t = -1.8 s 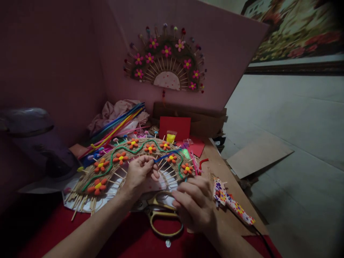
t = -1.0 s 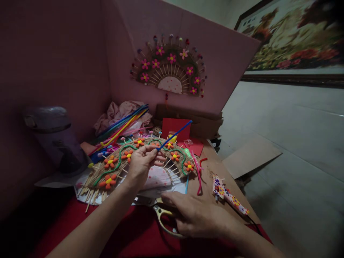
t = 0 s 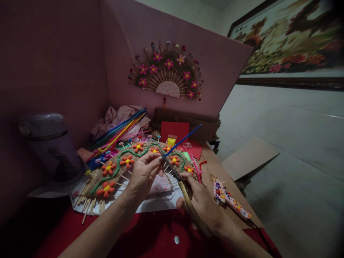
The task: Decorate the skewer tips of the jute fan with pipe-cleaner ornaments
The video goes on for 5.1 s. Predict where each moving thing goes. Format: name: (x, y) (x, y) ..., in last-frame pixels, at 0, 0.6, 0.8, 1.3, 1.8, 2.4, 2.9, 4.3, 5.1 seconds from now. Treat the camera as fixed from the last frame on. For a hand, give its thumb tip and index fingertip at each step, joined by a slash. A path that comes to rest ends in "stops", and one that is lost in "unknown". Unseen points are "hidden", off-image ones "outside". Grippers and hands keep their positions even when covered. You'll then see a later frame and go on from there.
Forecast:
gold-handled scissors: (183, 188) (181, 189) (181, 190) (191, 194) (169, 213) stops
blue pipe cleaner: (183, 140) (187, 146) (183, 143) (162, 158) (162, 158) (162, 158) (159, 156) (201, 155) (198, 159)
small blue pipe-cleaner coil: (163, 157) (167, 163) (168, 164) (152, 150) (151, 150) (151, 153) (150, 152) (152, 155) (152, 155)
pink and red pipe cleaners: (197, 169) (197, 169) (197, 169) (197, 169) (197, 169) (197, 169) (197, 169) (197, 169) (205, 175)
left hand: (165, 159)/(161, 158) (168, 164)/(166, 163) (169, 163)/(167, 163) (154, 151)/(150, 150) (153, 152)/(149, 148) (153, 152)/(149, 150) (152, 153)/(148, 150) (155, 155)/(150, 152) (155, 156)/(151, 153)
right hand: (177, 197)/(178, 178) (168, 194)/(171, 177) (169, 195)/(171, 182) (184, 195)/(182, 181) (178, 219)/(168, 209) (177, 218)/(170, 211) (157, 177)/(158, 174) (201, 159)/(203, 162) unknown

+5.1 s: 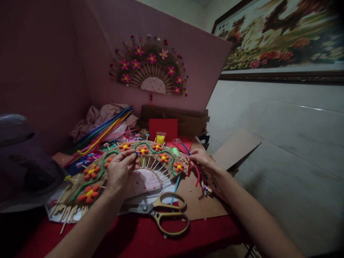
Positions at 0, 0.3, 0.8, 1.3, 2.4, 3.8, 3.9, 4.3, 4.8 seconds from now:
blue pipe cleaner: (186, 154) (185, 155) (189, 153) hidden (181, 129) hidden hidden hidden hidden
small blue pipe-cleaner coil: (137, 154) (137, 154) (137, 154) (138, 155) (143, 161) (154, 165) (155, 164) (157, 166) (159, 167)
pink and red pipe cleaners: (191, 170) (192, 169) (193, 167) hidden (182, 136) hidden hidden hidden hidden
left hand: (139, 155)/(135, 151) (140, 155)/(136, 152) (140, 156)/(136, 153) (139, 156)/(136, 153) (145, 160)/(141, 158) (154, 166)/(154, 165) (155, 167)/(155, 165) (158, 169)/(158, 175) (158, 170)/(159, 175)

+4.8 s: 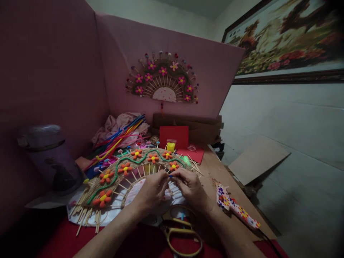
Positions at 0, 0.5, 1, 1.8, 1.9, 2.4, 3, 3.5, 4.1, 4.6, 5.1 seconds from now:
left hand: (168, 179)/(169, 185) (168, 181)/(165, 188) (169, 181)/(166, 189) (170, 185)/(165, 195) (170, 185)/(165, 195) (169, 184)/(166, 192) (168, 184)/(166, 192) (172, 180)/(167, 187) (169, 185)/(169, 190) (170, 185)/(168, 192) (175, 178)/(174, 176)
right hand: (174, 178)/(169, 180) (172, 183)/(170, 187) (171, 182)/(172, 188) (172, 186)/(171, 192) (172, 185)/(171, 192) (171, 185)/(171, 191) (171, 185)/(171, 192) (172, 179)/(175, 188) (172, 181)/(174, 190) (172, 185)/(170, 191) (173, 177)/(175, 186)

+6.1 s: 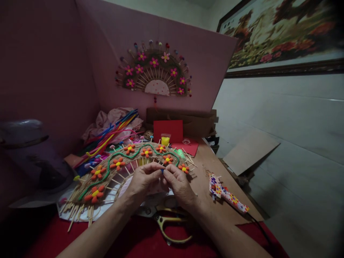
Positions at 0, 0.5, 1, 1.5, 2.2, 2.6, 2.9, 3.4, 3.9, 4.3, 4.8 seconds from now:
flower-patterned glue gun: (223, 192) (223, 192) (223, 192) (223, 191) (213, 182) (187, 184) (188, 180) stops
left hand: (165, 171)/(164, 168) (165, 172)/(164, 168) (163, 170)/(162, 167) (162, 170)/(159, 166) (163, 171)/(162, 167) (164, 173)/(165, 171) (164, 172)/(164, 171) (164, 174)/(164, 174) stops
right hand: (163, 170)/(164, 177) (164, 170)/(164, 177) (180, 170)/(179, 176) (229, 198)/(221, 188) (208, 193)/(212, 196) (181, 197)/(175, 192) (180, 193)/(176, 193) (178, 193)/(180, 201) (178, 192)/(179, 200) (178, 192)/(177, 197) (178, 191)/(179, 200)

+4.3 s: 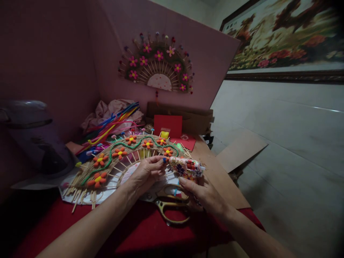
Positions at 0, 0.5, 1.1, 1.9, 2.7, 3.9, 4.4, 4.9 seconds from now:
flower-patterned glue gun: (187, 168) (188, 168) (187, 167) (187, 168) (187, 168) (189, 171) (192, 171) (214, 162)
right hand: (180, 177)/(178, 183) (180, 177)/(180, 185) (180, 176)/(183, 190) (181, 177)/(178, 183) (180, 177)/(175, 175) (182, 180)/(178, 181) (184, 181)/(179, 179) (208, 168)/(208, 166)

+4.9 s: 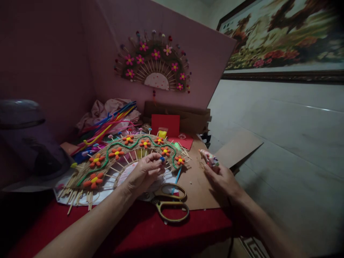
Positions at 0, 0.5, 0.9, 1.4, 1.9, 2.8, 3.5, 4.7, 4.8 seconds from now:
small blue pipe-cleaner coil: (162, 159) (162, 158) (162, 159) (161, 158) (157, 147) hidden hidden hidden hidden
flower-patterned glue gun: (211, 161) (204, 173) stops
left hand: (165, 162)/(161, 158) (165, 163)/(162, 159) (165, 160)/(162, 158) (163, 160)/(160, 156) (160, 148)/(157, 148) (158, 129)/(159, 129) (156, 130)/(160, 131) stops
right hand: (205, 167)/(205, 165) (198, 169)/(193, 168) (168, 161)/(165, 161) (165, 160)/(162, 160) (168, 155)/(165, 156) (156, 161)/(155, 162) stops

